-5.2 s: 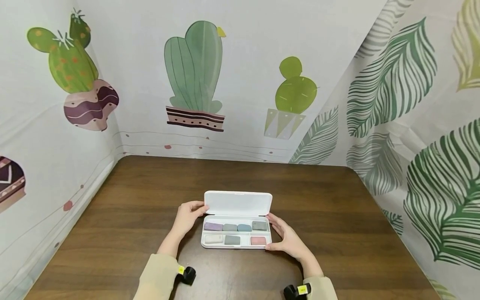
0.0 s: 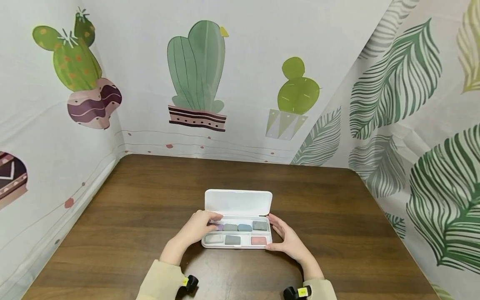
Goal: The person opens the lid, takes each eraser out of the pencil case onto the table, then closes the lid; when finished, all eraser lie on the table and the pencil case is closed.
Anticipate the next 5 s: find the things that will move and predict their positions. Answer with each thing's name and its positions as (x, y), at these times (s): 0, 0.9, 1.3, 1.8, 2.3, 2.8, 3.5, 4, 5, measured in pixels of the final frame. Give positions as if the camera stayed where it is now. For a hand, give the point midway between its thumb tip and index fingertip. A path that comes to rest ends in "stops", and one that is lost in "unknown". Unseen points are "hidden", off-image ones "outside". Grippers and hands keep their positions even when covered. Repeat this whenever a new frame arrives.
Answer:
purple eraser: (217, 227) (217, 227) (217, 227) (216, 226) (216, 226) (215, 227) (215, 224) (206, 217) (196, 224)
left hand: (220, 223) (219, 226) (218, 225) (218, 224) (218, 223) (218, 224) (218, 221) (208, 215) (198, 220)

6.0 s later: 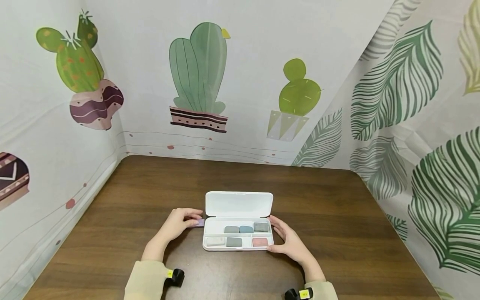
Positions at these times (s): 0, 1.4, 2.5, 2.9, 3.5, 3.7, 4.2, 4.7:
left hand: (201, 218) (213, 219) (231, 227) stops

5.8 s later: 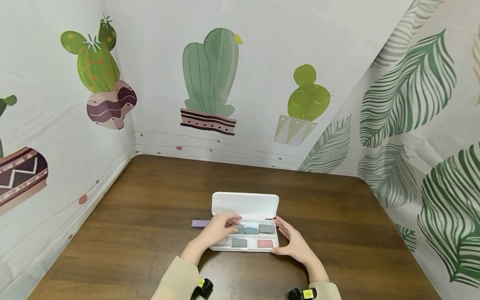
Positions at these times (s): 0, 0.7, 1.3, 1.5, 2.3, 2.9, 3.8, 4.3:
gray eraser: (239, 229) (226, 226) (207, 223) (199, 221) (185, 220) stops
left hand: (240, 225) (227, 222) (208, 218) (200, 216) (186, 216) (186, 216) (186, 210) (199, 207)

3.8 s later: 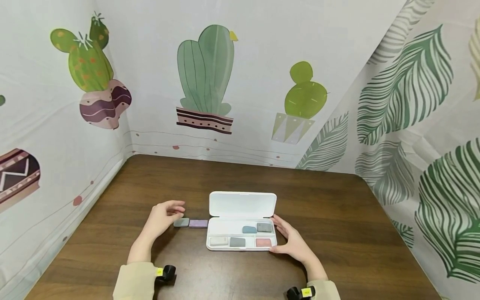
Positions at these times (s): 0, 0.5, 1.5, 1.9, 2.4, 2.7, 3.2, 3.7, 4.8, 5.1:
left hand: (183, 210) (196, 207) (243, 223) (251, 226) stops

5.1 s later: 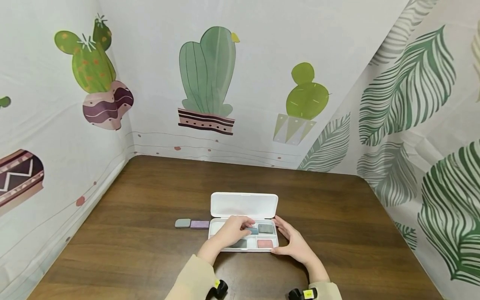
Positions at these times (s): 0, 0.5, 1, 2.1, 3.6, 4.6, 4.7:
blue eraser: (253, 231) (250, 227) (233, 222) (178, 216) (168, 221) stops
left hand: (254, 229) (251, 224) (234, 219) (178, 211) (168, 215) (173, 207) (175, 206)

